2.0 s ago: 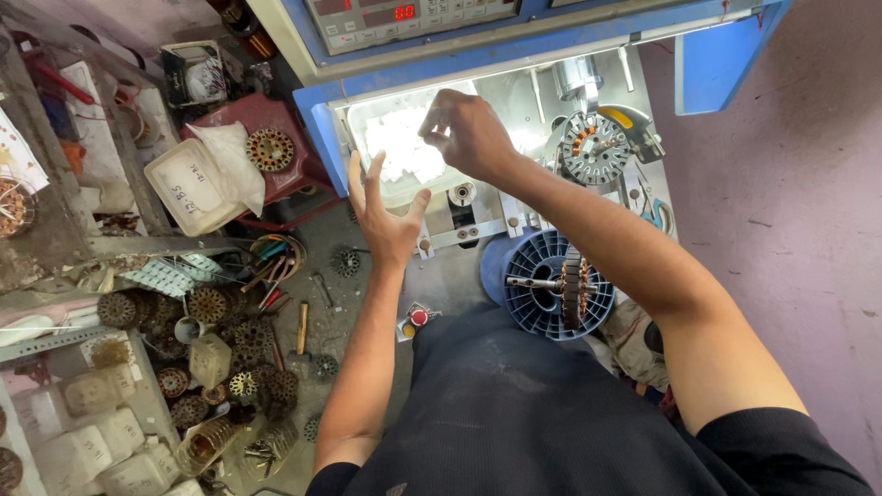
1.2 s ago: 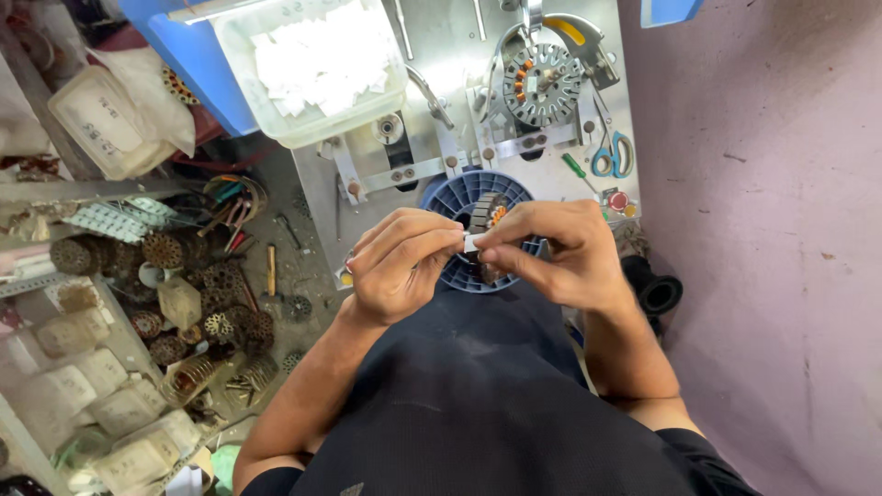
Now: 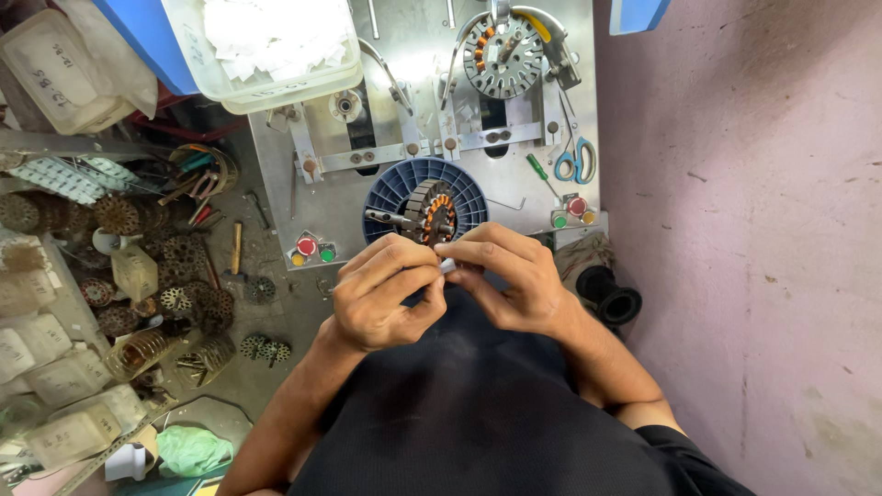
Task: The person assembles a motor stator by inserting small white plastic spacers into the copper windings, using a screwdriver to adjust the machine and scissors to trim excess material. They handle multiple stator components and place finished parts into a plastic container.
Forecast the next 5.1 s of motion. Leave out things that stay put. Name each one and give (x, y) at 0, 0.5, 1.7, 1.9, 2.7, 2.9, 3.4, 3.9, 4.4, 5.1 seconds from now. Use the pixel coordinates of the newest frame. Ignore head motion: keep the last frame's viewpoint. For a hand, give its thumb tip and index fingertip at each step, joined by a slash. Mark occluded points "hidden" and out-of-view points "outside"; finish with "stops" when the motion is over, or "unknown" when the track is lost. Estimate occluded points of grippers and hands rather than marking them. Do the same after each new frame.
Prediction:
clear plastic container of white spacers: (267, 41) (267, 41) (267, 41) (267, 41) (267, 41) (267, 41) (266, 34) (258, 69) (141, 260) outside
small white plastic spacer: (448, 265) (427, 248) (428, 244) (424, 244) (422, 254) (426, 254) (435, 229) (423, 318) hidden hidden
copper-wound stator with shaft: (431, 215) (432, 233) (440, 237) (439, 237) (443, 239) (443, 239) (431, 234) stops
left hand: (441, 267)/(436, 267) (395, 247)/(396, 227) (399, 249)/(404, 237) (398, 249)/(401, 240) (398, 248)/(393, 240) (398, 257)/(393, 252) (222, 82)/(203, 94) (195, 114)/(184, 92) (76, 345)/(63, 297) outside/(236, 490)
right hand: (451, 271)/(448, 244) (435, 252)/(434, 239) (430, 250)/(427, 241) (429, 251)/(424, 240) (427, 259)/(418, 252) (439, 255)/(429, 251) (451, 236)/(449, 234) (404, 328)/(436, 321) (238, 348)/(270, 190) (442, 421)/(378, 373)

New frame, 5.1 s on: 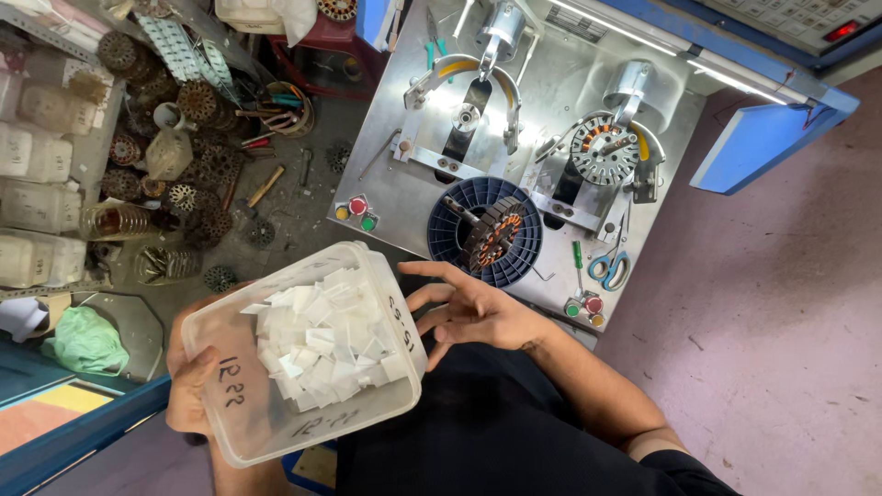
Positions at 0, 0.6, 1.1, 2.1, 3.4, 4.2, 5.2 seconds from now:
clear plastic container of white spacers: (303, 351) (188, 387) (141, 395) (181, 302) (235, 277) (178, 214) (45, 182)
translucent plastic lid: hidden hidden hidden (309, 236) (227, 208) (144, 208) (21, 176)
left hand: (207, 352)/(228, 299) (84, 429)/(110, 382) (50, 445)/(66, 388) (118, 330)/(105, 297) (159, 272)/(176, 254) (86, 240)/(95, 221) outside
right hand: (442, 340)/(407, 279) (349, 340)/(331, 319) (293, 350)/(282, 332) (326, 253)/(327, 255) (200, 157)/(202, 157) (128, 149)/(133, 148) outside

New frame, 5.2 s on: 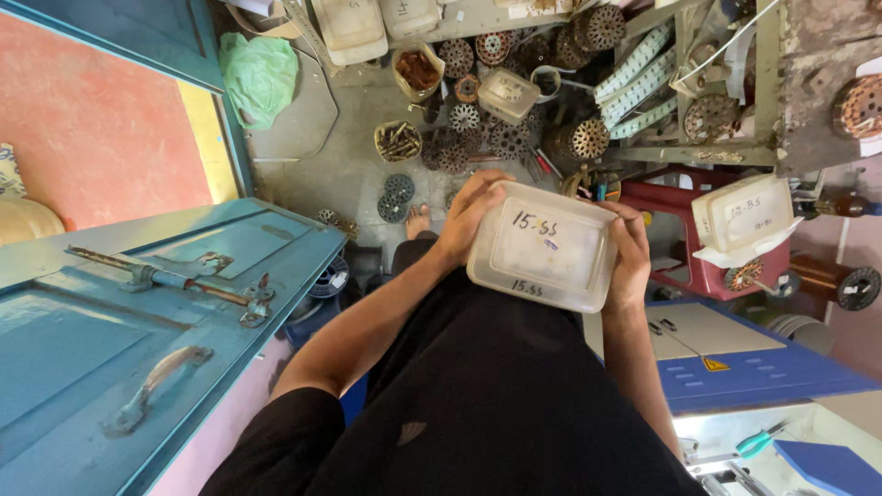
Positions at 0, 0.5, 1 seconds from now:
clear plastic container of white spacers: (540, 256) (547, 287) (504, 303)
translucent plastic lid: (543, 244) (550, 271) (505, 296)
left hand: (499, 192)/(509, 181) (525, 225)/(522, 217) (480, 293)/(466, 276)
right hand: (618, 221)/(604, 206) (617, 260)/(606, 241) (532, 310)/(535, 279)

